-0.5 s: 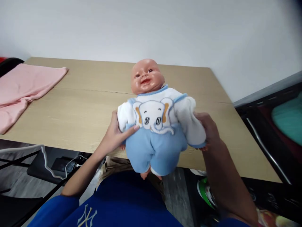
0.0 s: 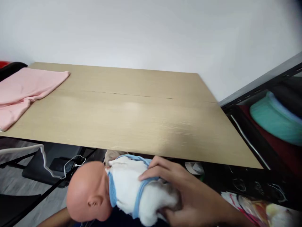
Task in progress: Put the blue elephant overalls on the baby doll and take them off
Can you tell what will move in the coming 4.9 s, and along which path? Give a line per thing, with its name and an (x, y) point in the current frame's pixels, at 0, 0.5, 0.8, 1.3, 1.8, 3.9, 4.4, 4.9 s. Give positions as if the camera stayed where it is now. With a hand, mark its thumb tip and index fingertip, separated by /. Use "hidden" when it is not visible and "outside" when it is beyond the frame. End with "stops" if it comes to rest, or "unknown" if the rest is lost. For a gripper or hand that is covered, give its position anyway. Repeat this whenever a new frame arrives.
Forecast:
baby doll in white outfit: (134, 189) (123, 179) (123, 181) (129, 178) (127, 178) (122, 176) (120, 179) (121, 180)
blue elephant overalls: (144, 183) (145, 172) (146, 172) (149, 179) (146, 172) (147, 177) stops
right hand: (159, 210)/(138, 181) (130, 196)/(125, 199) (128, 202)/(129, 197) (150, 201)/(150, 208) (149, 185)/(147, 194) (139, 152)/(140, 157) (156, 170)/(156, 168) (156, 173)/(157, 176)

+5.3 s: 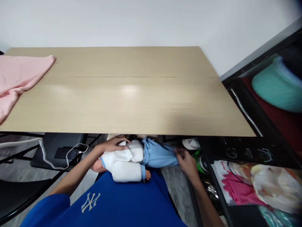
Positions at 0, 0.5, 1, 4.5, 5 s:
baby doll in white outfit: (123, 159) (123, 158) (123, 158) (133, 109) (133, 103)
blue elephant overalls: (159, 155) (185, 152) (222, 147) hidden hidden

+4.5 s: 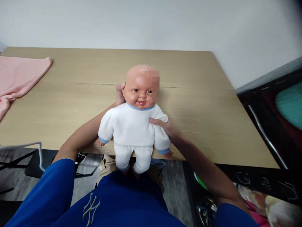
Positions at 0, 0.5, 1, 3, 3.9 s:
baby doll in white outfit: (134, 129) (135, 117) (135, 105) stops
right hand: (147, 119)/(145, 114) (153, 105)/(149, 103) (155, 102)/(157, 95) (156, 108)/(158, 105) (156, 108)/(158, 104)

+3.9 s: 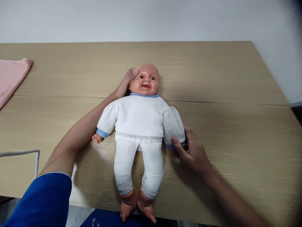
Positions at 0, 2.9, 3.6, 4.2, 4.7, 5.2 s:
blue elephant overalls: hidden (165, 198) outside outside outside (160, 211)
right hand: (171, 137)/(173, 127) (180, 188)/(176, 183) outside outside (161, 222)/(174, 209) (152, 172)/(159, 150)

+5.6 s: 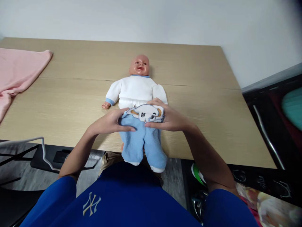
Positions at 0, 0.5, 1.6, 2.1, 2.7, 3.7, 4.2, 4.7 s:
blue elephant overalls: (143, 134) (137, 147) (141, 158) (137, 154) (137, 140) (134, 140) (133, 131) (133, 123)
left hand: (137, 133)/(137, 117) (135, 137)/(135, 131) (114, 167)/(134, 146) (127, 147)/(124, 142) (128, 134)/(125, 127) (122, 133)/(120, 122) (119, 128)/(121, 121) (121, 126)/(118, 120)

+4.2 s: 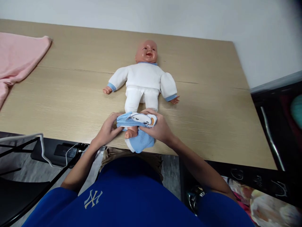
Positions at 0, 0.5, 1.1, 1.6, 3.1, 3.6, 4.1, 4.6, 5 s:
blue elephant overalls: (139, 128) (139, 119) (144, 122) (145, 121) (151, 121) (154, 121) (154, 126) (153, 128) (151, 131)
left hand: (124, 124)/(126, 117) (127, 122)/(124, 116) (147, 118)/(144, 101) (145, 122)/(149, 113) (148, 126)/(143, 122) (149, 136)/(146, 126) (147, 134)/(149, 129) (149, 131)/(143, 127) (144, 128)/(148, 121)
right hand: (140, 126)/(138, 118) (142, 120)/(144, 110) (154, 110)/(156, 109) (148, 131)/(151, 126) (153, 137)/(145, 118) (159, 123)/(157, 117) (152, 128)/(151, 120) (152, 133)/(158, 130) (154, 142)/(158, 138)

